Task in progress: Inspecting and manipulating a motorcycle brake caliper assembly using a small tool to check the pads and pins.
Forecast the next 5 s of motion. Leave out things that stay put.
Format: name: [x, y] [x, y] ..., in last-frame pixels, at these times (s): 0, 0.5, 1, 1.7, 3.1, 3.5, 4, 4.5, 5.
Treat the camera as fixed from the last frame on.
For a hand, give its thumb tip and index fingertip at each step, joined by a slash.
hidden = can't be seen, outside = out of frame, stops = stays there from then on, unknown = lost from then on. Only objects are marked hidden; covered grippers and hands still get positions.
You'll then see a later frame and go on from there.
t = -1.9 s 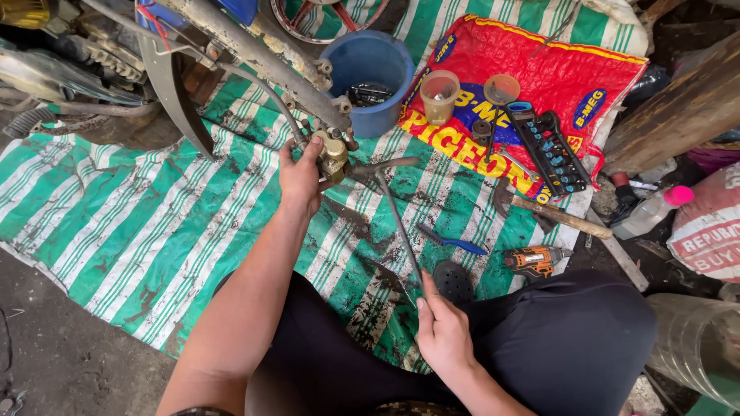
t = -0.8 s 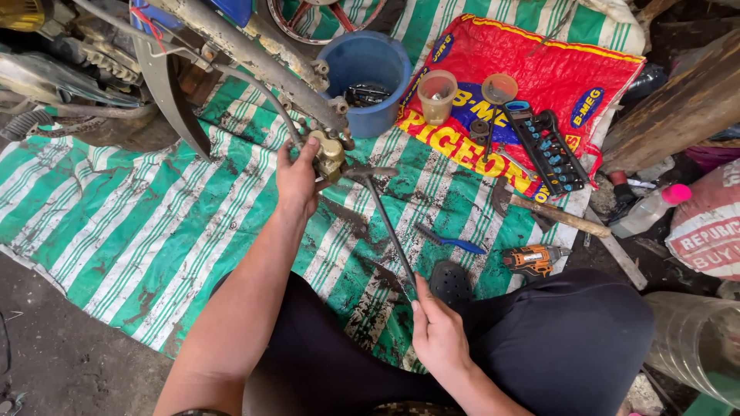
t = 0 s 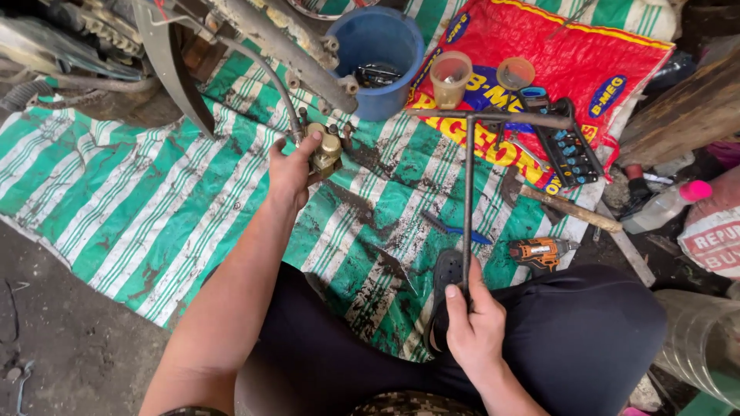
gold brake caliper: [324, 154] [314, 176] [317, 173] stops
metal T-handle wrench: [468, 196] [418, 188] [409, 202] [408, 178] [386, 207] [398, 194] [390, 199] [377, 212] [380, 208]
left hand: [314, 137]/[290, 140] [317, 196]/[306, 166] [334, 195]/[302, 165] [340, 180]/[303, 174] [338, 181]/[295, 166] [336, 183]/[296, 162] [338, 183]/[311, 156] [337, 183]/[309, 158] [337, 182]/[319, 164]
right hand: [452, 296]/[469, 259] [428, 284]/[432, 244] [421, 287]/[419, 250] [423, 263]/[417, 229] [410, 289]/[407, 255] [416, 283]/[413, 248] [410, 289]/[413, 256] [405, 292]/[410, 259] [404, 296]/[408, 262]

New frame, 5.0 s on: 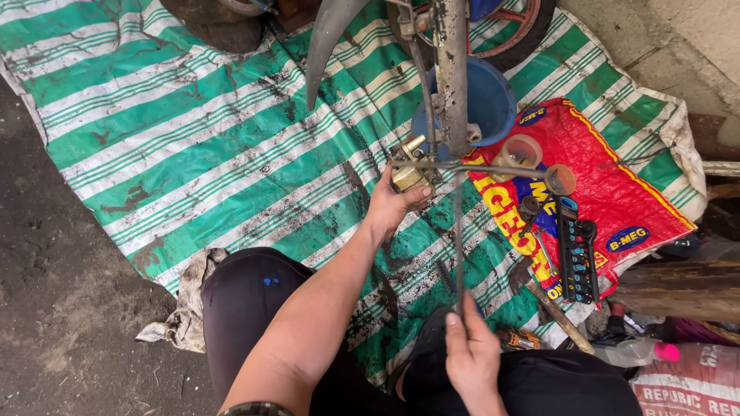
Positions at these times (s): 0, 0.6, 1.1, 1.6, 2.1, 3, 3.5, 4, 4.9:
gold brake caliper: [409, 169] [409, 169] [411, 168] [409, 169] [409, 169] [405, 168] [410, 170] [391, 166] [395, 167]
metal T-handle wrench: [459, 235] [465, 233] [460, 236] [457, 237] [494, 235] [454, 239] [497, 234] [509, 236] [509, 244]
left hand: [426, 192]/[407, 165] [428, 192]/[413, 166] [428, 192]/[413, 165] [425, 192]/[407, 162] [427, 192]/[386, 155] [425, 190]/[387, 154] [437, 191]/[387, 159] [419, 182]/[375, 162] [368, 152]/[386, 157]
right hand: [451, 324]/[463, 294] [452, 317]/[464, 289] [452, 318]/[463, 289] [450, 318]/[462, 291] [461, 320]/[474, 288] [447, 320]/[460, 290] [468, 305]/[478, 275] [473, 305]/[487, 274] [505, 331]/[517, 303]

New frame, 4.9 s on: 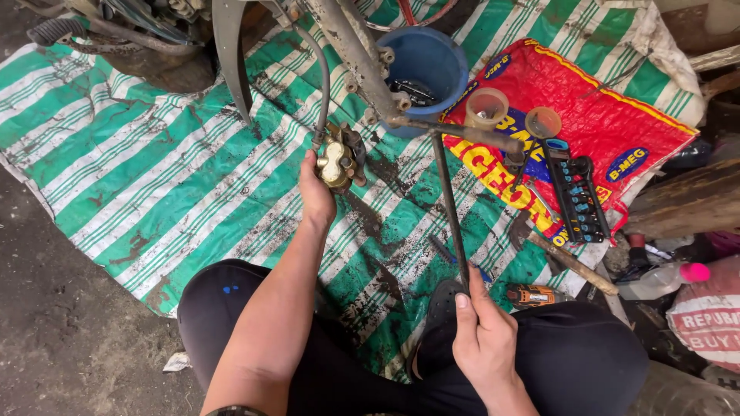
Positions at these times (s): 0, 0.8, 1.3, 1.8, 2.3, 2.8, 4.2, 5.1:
gold brake caliper: [339, 159] [345, 161] [345, 164] [343, 165] [344, 168] [354, 161] [361, 147] [390, 128]
metal T-handle wrench: [451, 210] [443, 211] [415, 215] [398, 216] [416, 213] [455, 203] [453, 249] [461, 266]
left hand: [307, 152]/[328, 151] [315, 157]/[335, 162] [316, 157]/[337, 164] [315, 160]/[335, 167] [316, 160]/[335, 172] [321, 153]/[347, 152] [323, 135]/[374, 125] [352, 128]/[381, 119]
right hand: [462, 300]/[471, 268] [446, 301]/[455, 270] [431, 297]/[438, 266] [423, 294]/[426, 263] [435, 299]/[443, 268] [443, 292]/[453, 258] [460, 291]/[443, 288] [457, 333]/[445, 334]

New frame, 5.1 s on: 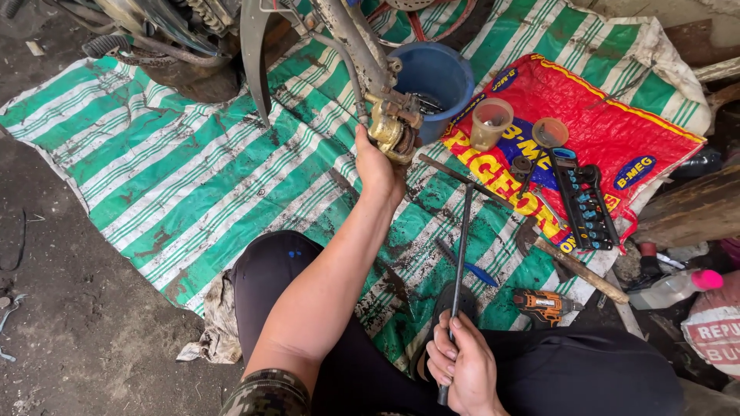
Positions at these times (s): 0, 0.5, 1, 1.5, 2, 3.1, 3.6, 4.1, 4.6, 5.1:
gold brake caliper: [393, 127] [386, 133] [380, 132] [376, 129] [376, 152] [352, 145] [338, 146] [364, 169] [320, 163] [344, 144]
metal T-handle wrench: [460, 257] [453, 249] [454, 244] [447, 236] [438, 237] [616, 340] [594, 333] [595, 309] [597, 255] [597, 255]
left hand: [358, 126]/[386, 119] [353, 129]/[390, 118] [353, 128]/[391, 117] [355, 127]/[386, 112] [372, 136]/[355, 145] [355, 138]/[333, 121] [335, 131]/[329, 125] [358, 134]/[357, 127] [327, 108]/[338, 104] [312, 104]/[313, 92]
right hand: [455, 321]/[443, 321] [437, 316]/[428, 314] [431, 313]/[426, 307] [419, 314]/[418, 313] [420, 301]/[415, 293] [587, 382]/[599, 373] [552, 385]/[570, 382] [626, 280]/[632, 271] [332, 227]/[373, 130] [310, 183]/[372, 103]

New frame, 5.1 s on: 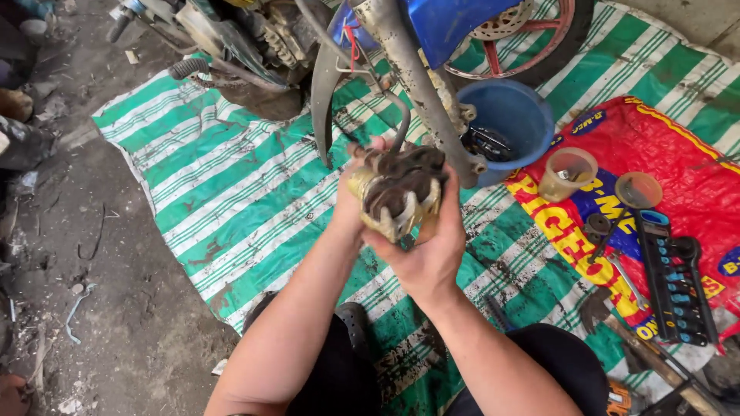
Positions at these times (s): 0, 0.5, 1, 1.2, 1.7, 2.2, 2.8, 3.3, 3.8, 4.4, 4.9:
gold brake caliper: [398, 192] [351, 180] [326, 158] [333, 155] [328, 154] [322, 157] [319, 161] [316, 162] [320, 162] [330, 167] [333, 168]
left hand: [370, 144]/[372, 131] [382, 230]/[349, 145] [354, 206]/[304, 152] [358, 203]/[307, 148] [353, 204]/[304, 147] [347, 206]/[299, 150] [339, 209]/[294, 155] [335, 211]/[290, 156] [345, 211]/[295, 157] [354, 212]/[301, 159] [355, 213]/[305, 160]
right hand: [360, 237]/[434, 162] [373, 219]/[400, 168] [354, 194]/[367, 115] [360, 189]/[373, 115] [353, 189]/[371, 120] [350, 191]/[365, 121] [343, 198]/[360, 125] [341, 200]/[357, 127] [349, 197]/[358, 124] [359, 201]/[368, 126] [362, 199]/[370, 127]

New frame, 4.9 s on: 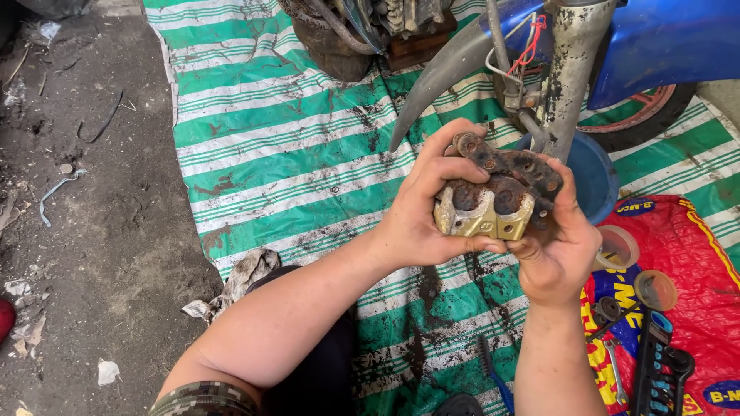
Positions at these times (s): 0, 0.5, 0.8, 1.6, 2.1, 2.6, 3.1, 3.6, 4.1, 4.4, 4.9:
left hand: [502, 250]/[481, 176] [502, 255]/[483, 180] [498, 248]/[476, 174] [493, 248]/[469, 175] stops
right hand: [510, 237]/[543, 163] [512, 242]/[545, 166] [507, 234]/[536, 163] [489, 234]/[526, 162] stops

